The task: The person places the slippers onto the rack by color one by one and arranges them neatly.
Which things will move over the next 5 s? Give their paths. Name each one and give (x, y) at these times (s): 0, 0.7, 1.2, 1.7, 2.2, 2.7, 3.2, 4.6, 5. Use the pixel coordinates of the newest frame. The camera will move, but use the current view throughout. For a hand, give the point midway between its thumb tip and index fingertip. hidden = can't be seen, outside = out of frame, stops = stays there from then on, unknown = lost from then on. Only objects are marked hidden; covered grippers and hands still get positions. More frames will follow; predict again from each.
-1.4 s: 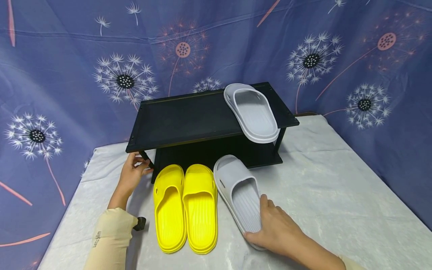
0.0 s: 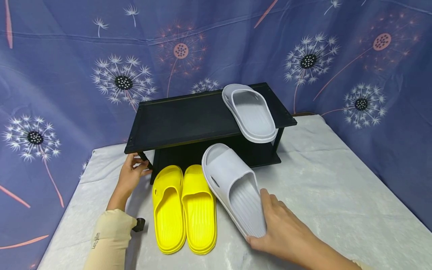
light gray slipper: (238, 194) (237, 191) (236, 186) (233, 176) (228, 170) (221, 159) (218, 146) (207, 115) (208, 114)
right hand: (260, 215) (261, 214) (261, 209) (258, 199) (251, 192) (244, 180) (239, 171) (223, 133) (222, 129)

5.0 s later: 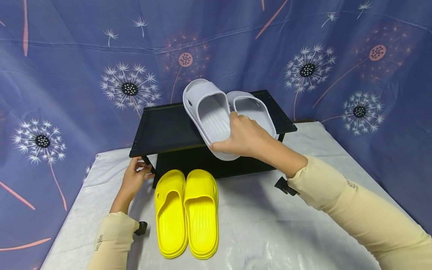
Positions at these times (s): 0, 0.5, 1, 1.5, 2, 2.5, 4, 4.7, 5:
right hand: (225, 133) (221, 130) (218, 132) (218, 135) (217, 136) (217, 137) (221, 117) (238, 123) (247, 122)

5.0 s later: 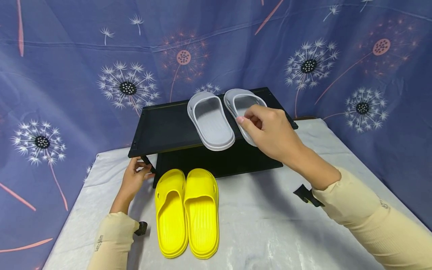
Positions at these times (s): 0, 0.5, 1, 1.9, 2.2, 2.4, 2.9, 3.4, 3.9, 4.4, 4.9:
right hand: (246, 121) (274, 110) (300, 111) (310, 122) (305, 127) (301, 130) (294, 135) (288, 139) stops

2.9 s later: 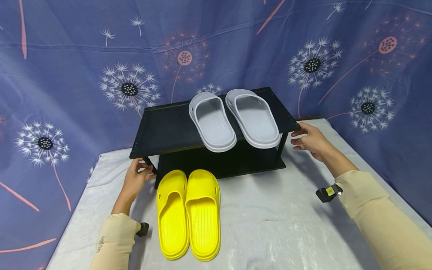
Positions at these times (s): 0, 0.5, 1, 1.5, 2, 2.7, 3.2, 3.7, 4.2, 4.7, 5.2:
left hand: (153, 162) (153, 163) (153, 163) (152, 162) (153, 162) (152, 164) (152, 168) (153, 174) (157, 176) (169, 184) (180, 192)
right hand: (297, 135) (290, 140) (288, 140) stops

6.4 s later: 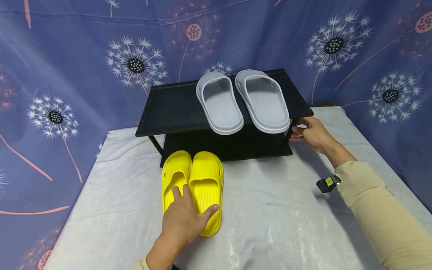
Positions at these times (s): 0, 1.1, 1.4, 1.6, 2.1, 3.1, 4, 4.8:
yellow slipper: (207, 193) (206, 192) (206, 192) (206, 192) (208, 193) (214, 192) (225, 184) (232, 175)
left hand: (205, 199) (210, 208) (211, 208) (212, 208) (213, 208) (216, 207) (225, 199) (232, 187)

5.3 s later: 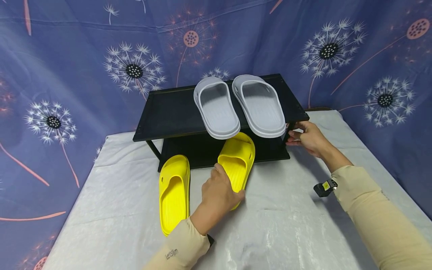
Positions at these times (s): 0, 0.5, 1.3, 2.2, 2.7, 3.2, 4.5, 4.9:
yellow slipper: (234, 170) (237, 161) (239, 150) (242, 144) (242, 142) stops
left hand: (234, 179) (236, 170) (240, 159) (242, 151) (243, 152) (245, 151) (245, 146) (242, 147)

